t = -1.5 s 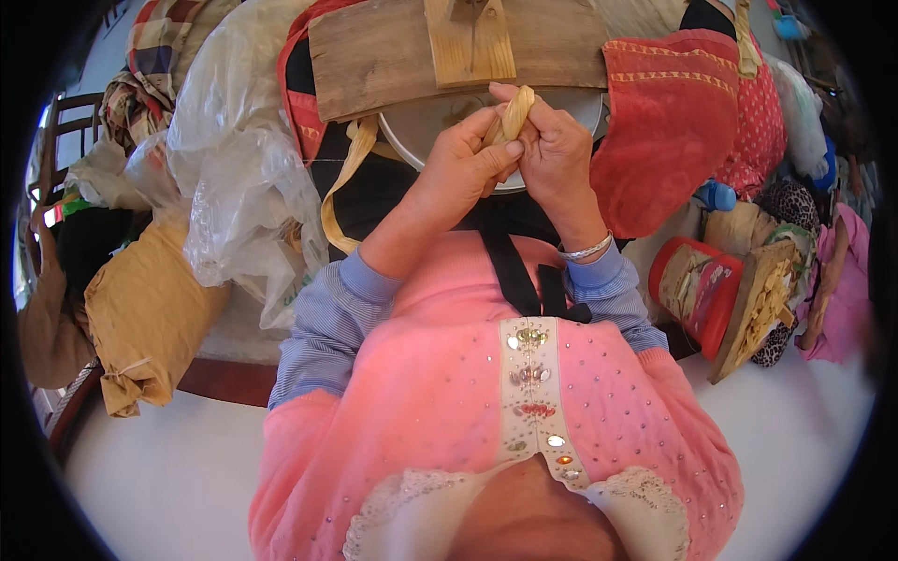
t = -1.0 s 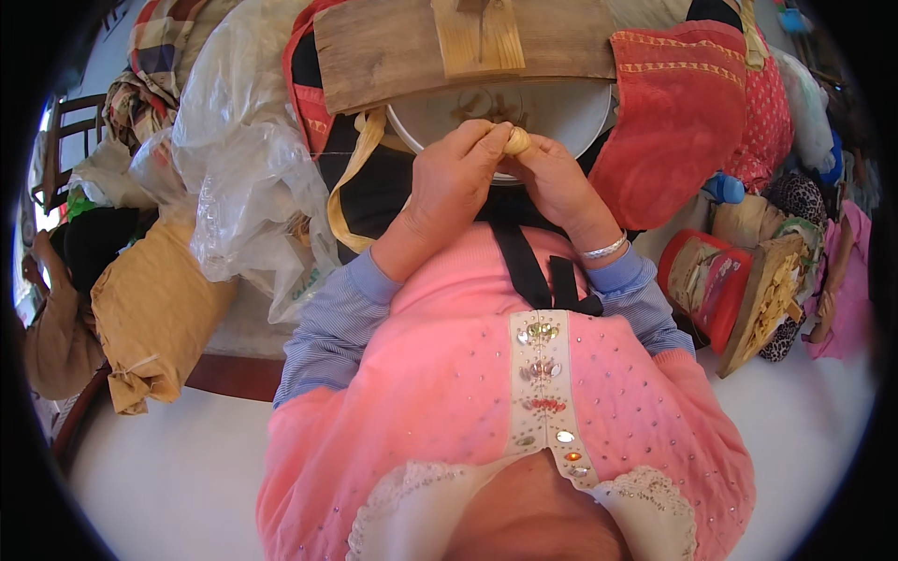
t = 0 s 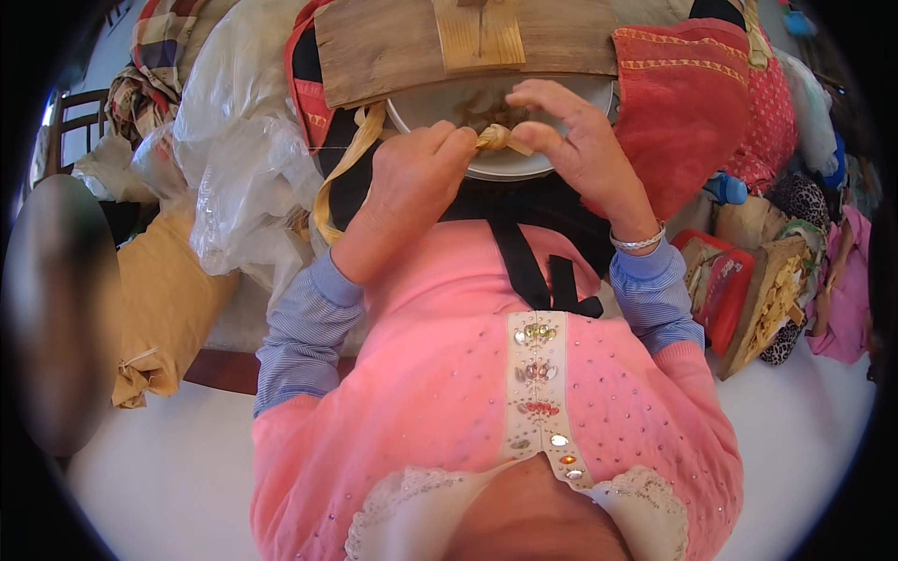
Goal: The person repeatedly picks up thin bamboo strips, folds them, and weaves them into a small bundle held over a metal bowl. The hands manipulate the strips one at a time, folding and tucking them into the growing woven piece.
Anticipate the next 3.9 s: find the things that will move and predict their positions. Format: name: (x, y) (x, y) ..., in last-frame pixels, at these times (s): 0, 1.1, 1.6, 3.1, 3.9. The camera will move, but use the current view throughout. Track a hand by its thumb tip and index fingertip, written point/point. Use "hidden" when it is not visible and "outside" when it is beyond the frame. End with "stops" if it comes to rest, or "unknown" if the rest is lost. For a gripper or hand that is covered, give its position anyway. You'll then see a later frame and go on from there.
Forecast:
long pale yellow strip: (488, 137) (481, 51) (451, 40) (507, 133) (487, 134)
left hand: (469, 146)/(465, 140) (458, 43)/(460, 50) (438, 35)/(432, 43) (510, 143)/(503, 112) (467, 143)/(466, 136)
right hand: (522, 123)/(523, 107) (525, 46)/(518, 52) (525, 42)/(532, 42) (505, 126)/(490, 128) (532, 130)/(532, 82)

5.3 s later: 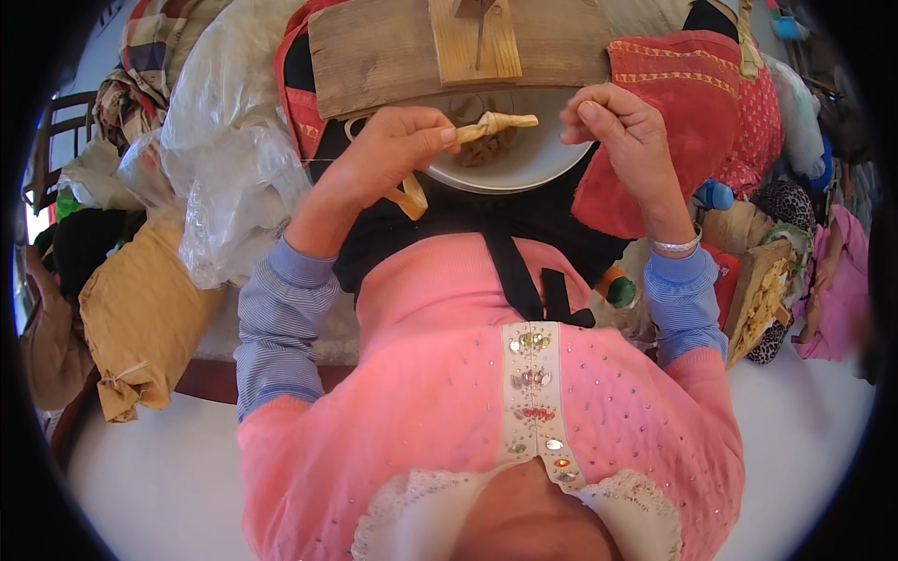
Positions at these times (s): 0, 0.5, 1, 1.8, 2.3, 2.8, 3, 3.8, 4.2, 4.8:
long pale yellow strip: (480, 128) (479, 55) (428, 37) (532, 99) (505, 145) (505, 123) (502, 144) (381, 142) (515, 137) (467, 50)
left hand: (460, 129)/(458, 152) (452, 51)/(459, 57) (424, 31)/(417, 32) (531, 122)/(545, 118) (480, 153)/(500, 118) (502, 110)/(504, 109) (491, 159)/(501, 169) (507, 159)/(491, 162) (499, 136)/(496, 158) (442, 39)/(436, 42)
right hand: (573, 109)/(565, 104) (526, 54)/(517, 56) (524, 46)/(526, 43) (520, 97)/(504, 79) (495, 141)/(477, 148) (515, 126)/(510, 118) (517, 109)/(514, 107) (513, 161)/(531, 148) (536, 142)/(533, 142) (515, 51)/(517, 45)

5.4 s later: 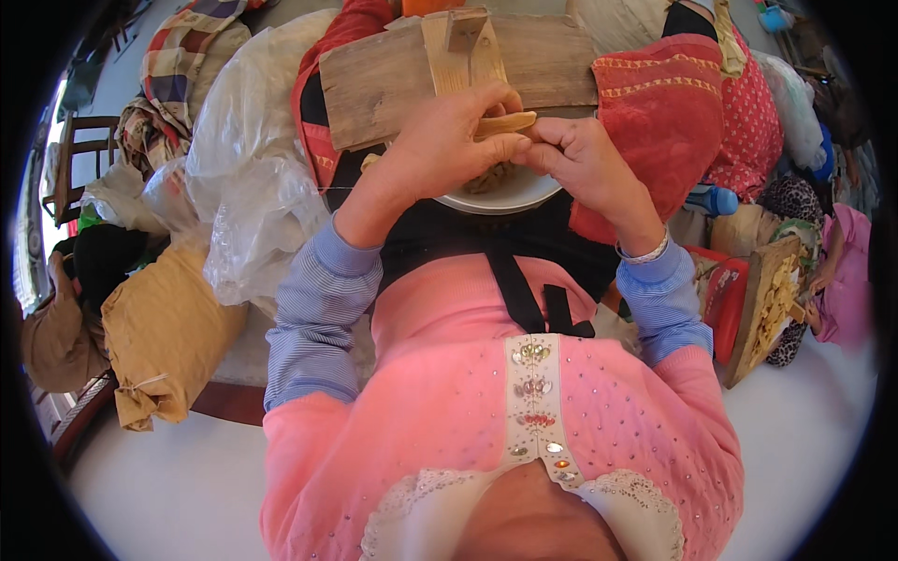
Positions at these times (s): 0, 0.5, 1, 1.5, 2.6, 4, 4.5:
long pale yellow strip: (502, 125) (393, 185) (544, 220) (543, 124) (499, 171) (504, 167) (508, 158)
left hand: (515, 132)/(507, 120) (521, 183)/(519, 192) (536, 136)/(543, 178) (539, 154)/(545, 148) (479, 188)/(483, 202) (492, 163)/(488, 178) (489, 142)/(485, 164)
right hand: (522, 152)/(516, 150) (511, 162)/(514, 137) (524, 225)/(498, 219) (543, 118)/(535, 100) (526, 133)/(521, 127) (527, 162)/(511, 144) (538, 148)/(525, 137)

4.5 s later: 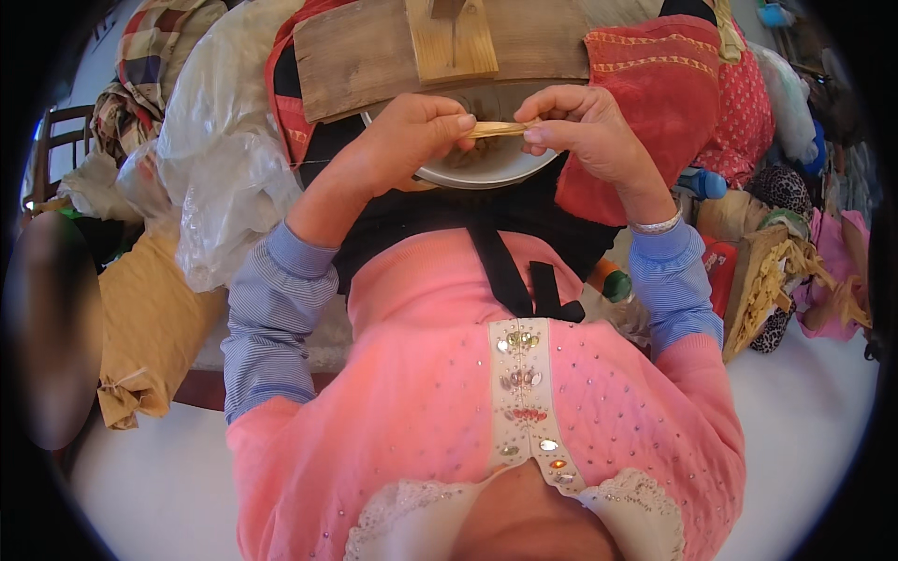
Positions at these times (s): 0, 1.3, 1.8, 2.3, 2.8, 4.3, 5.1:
long pale yellow strip: (494, 129) (466, 157) (501, 97) (501, 138) (489, 130) (483, 131) (446, 52)
left hand: (473, 111)/(469, 135) (456, 125)/(459, 141) (505, 125)/(511, 121) (491, 151)/(497, 118) (475, 127)/(486, 138) (471, 118)/(458, 151) (430, 39)/(426, 45)
right hand: (527, 119)/(512, 107) (495, 154)/(516, 163) (507, 91)/(499, 75) (501, 129)/(484, 130) (503, 100)/(499, 97) (514, 131)/(503, 123) (482, 48)/(482, 49)

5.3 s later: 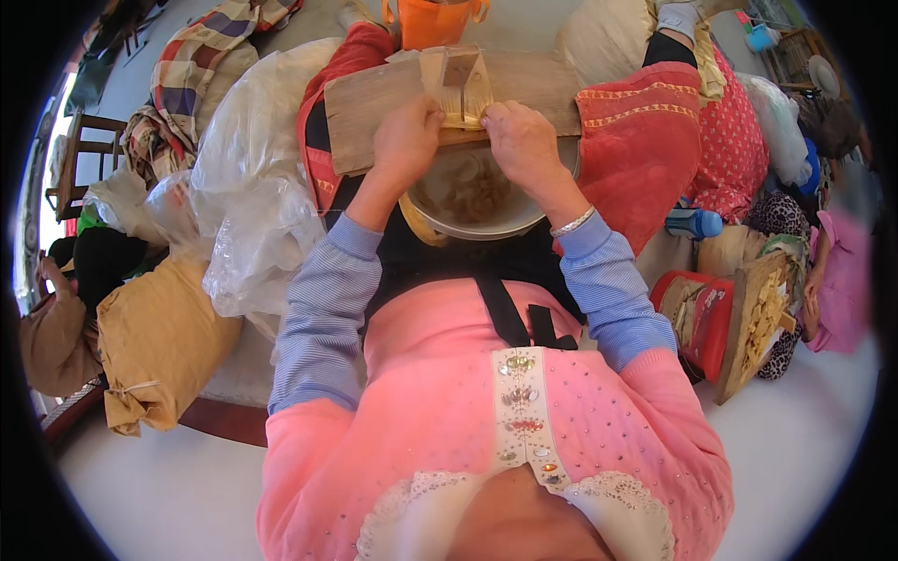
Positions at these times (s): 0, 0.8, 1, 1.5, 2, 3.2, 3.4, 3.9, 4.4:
long pale yellow strip: (452, 121) (454, 273) (532, 194) (506, 184) (493, 191) (531, 171) (500, 196) (491, 169) (462, 113)
left hand: (435, 112)/(429, 113) (467, 172)/(475, 193) (515, 210)/(536, 197) (487, 196)/(496, 176) (498, 196)/(495, 172) (496, 176)/(496, 169) (486, 193)/(479, 191) (476, 166)/(478, 175) (445, 109)/(446, 114)
right hand: (491, 120)/(494, 120) (481, 276)/(487, 283) (520, 206)/(505, 186) (502, 183)/(504, 180) (494, 188)/(483, 185) (516, 185)/(505, 157) (515, 198)/(510, 181) (510, 157)/(499, 153) (488, 105)/(485, 107)

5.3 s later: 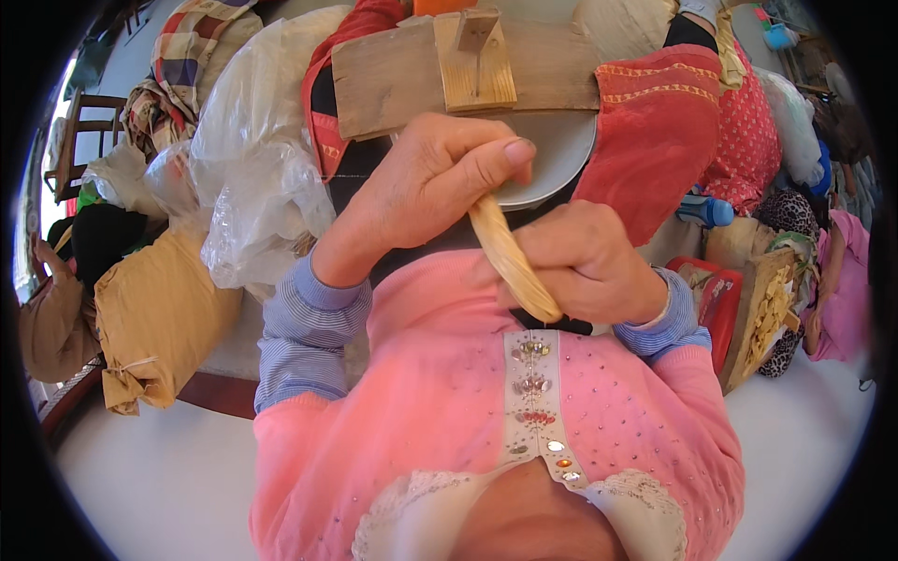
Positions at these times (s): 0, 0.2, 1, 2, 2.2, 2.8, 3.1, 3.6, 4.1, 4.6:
long pale yellow strip: (508, 258) (558, 121) (514, 166) (487, 155) (502, 163) (480, 96) (492, 84) (475, 79) (518, 161) (535, 105)
left hand: (517, 140)/(517, 168) (535, 130)/(562, 141) (496, 178)/(510, 144) (468, 171)/(471, 163) (482, 166)/(485, 156) (453, 97)/(461, 100) (470, 80)/(477, 78) (448, 67)/(447, 69) (508, 145)/(511, 168) (548, 141)/(557, 129)
right hand: (508, 254)/(484, 252) (540, 120)/(525, 95) (513, 159)/(491, 160) (531, 136)/(530, 115) (519, 149)/(518, 124) (520, 92)/(518, 96) (520, 69)/(511, 72) (505, 75)/(503, 68) (516, 95)/(538, 109) (533, 99)/(519, 76)

